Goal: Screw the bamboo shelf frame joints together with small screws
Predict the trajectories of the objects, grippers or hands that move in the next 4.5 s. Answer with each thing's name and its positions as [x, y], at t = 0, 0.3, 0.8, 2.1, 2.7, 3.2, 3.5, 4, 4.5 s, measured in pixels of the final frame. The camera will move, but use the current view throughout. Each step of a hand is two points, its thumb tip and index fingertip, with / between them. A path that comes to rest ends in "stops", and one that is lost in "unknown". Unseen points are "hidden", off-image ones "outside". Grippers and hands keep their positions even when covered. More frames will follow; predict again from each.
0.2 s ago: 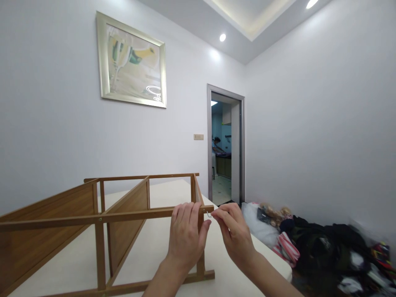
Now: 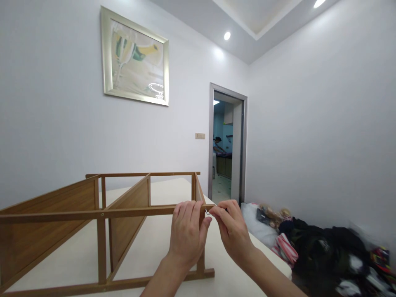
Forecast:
small metal hex key: [208, 212] [207, 213] [208, 211] [207, 209] [207, 209] [209, 212] [209, 212] [208, 211] [229, 209]
left hand: [207, 215]/[205, 205] [205, 212]/[206, 205] [206, 211]/[206, 206] [204, 211]/[207, 205] [204, 210]/[207, 205] [203, 210]/[207, 206] [203, 211]/[207, 206] [201, 219]/[202, 202] [206, 252]/[198, 242]
right hand: [217, 211]/[210, 213] [217, 212]/[209, 214] [217, 210]/[210, 214] [214, 206]/[208, 213] [216, 206]/[207, 207] [217, 212]/[212, 215] [216, 214]/[212, 216] [218, 214]/[210, 213] [234, 212]/[231, 212]

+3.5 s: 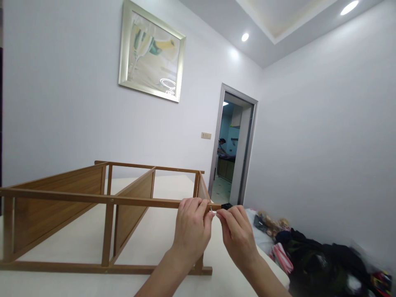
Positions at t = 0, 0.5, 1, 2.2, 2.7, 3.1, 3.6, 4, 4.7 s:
bamboo shelf frame: [133, 212] [132, 211] [133, 208] hidden [130, 205] [149, 202] [155, 207] [157, 200] [158, 197]
small metal hex key: [214, 211] [212, 210] [234, 210] [228, 222] [214, 222] [212, 238] [199, 269] [181, 266] [190, 207]
left hand: [207, 209]/[211, 204] [205, 216]/[207, 200] [205, 250]/[196, 238] unknown
right hand: [221, 214]/[216, 215] [223, 214]/[215, 212] [239, 214]/[235, 214] [219, 218]/[225, 218] [202, 222]/[213, 225] [195, 239]/[213, 240] [177, 271]/[196, 275] [161, 264]/[171, 266] [183, 206]/[190, 208]

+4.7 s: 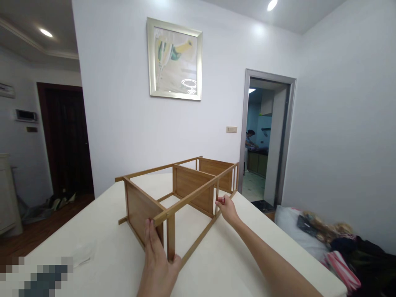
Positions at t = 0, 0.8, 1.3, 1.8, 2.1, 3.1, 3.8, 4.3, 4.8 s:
bamboo shelf frame: [194, 190] [213, 205] [194, 207] [190, 207] [188, 208] [184, 208] [186, 208] stops
small metal hex key: [223, 200] [241, 238] [167, 224] [134, 213] [129, 213] [126, 214] [128, 212] [135, 215] [135, 216]
left hand: [172, 247]/[150, 221] [152, 245]/[143, 214] [135, 223]/[124, 202] [134, 213]/[136, 205] stops
right hand: [216, 200]/[223, 202] [227, 234]/[239, 237] [172, 227]/[165, 230] [141, 215]/[134, 216] [137, 214]/[131, 216] [128, 213]/[130, 219] [135, 209]/[132, 216] [143, 220]/[132, 216] [141, 221]/[133, 215]

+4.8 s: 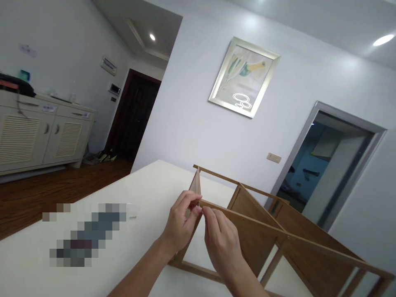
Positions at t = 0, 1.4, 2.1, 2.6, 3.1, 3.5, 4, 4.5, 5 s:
bamboo shelf frame: [254, 228] [252, 229] [247, 228] stops
small metal hex key: [202, 209] [198, 204] [175, 254] [170, 258] stops
left hand: [198, 205]/[202, 199] [168, 260]/[174, 248] [165, 251]/[169, 250] [165, 256]/[170, 250] [167, 256]/[171, 250] [168, 255]/[170, 251] [170, 256]/[171, 254] [170, 254]/[171, 254] [168, 253]/[171, 253]
right hand: [205, 217]/[201, 208] [206, 210]/[198, 206] [185, 252]/[178, 256] [178, 258]/[175, 261] [180, 257]/[173, 261] [178, 257]/[172, 262] [179, 257]/[173, 261] [177, 255]/[174, 258] [176, 256]/[175, 262]

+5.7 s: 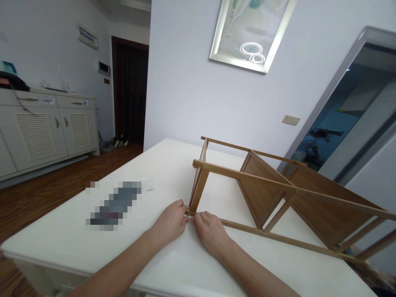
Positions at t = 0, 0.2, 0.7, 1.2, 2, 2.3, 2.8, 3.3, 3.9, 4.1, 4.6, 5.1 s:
bamboo shelf frame: [260, 189] [260, 189] [263, 190] [258, 189] [254, 186] [246, 182] [243, 181] stops
small metal hex key: [191, 217] [190, 217] [185, 224] [241, 236] [246, 225] [238, 218] [234, 219] stops
left hand: [186, 216]/[188, 217] [186, 216]/[188, 216] [182, 210]/[187, 216] [168, 200]/[172, 200] [237, 218]/[236, 221] [230, 213]/[230, 215] [230, 218]/[229, 213] stops
right hand: [197, 221]/[195, 224] [197, 221]/[194, 222] [193, 226]/[188, 227] [251, 239]/[243, 240] [254, 229]/[249, 230] [246, 222]/[241, 224] [241, 221]/[237, 225] [239, 220]/[235, 225] stops

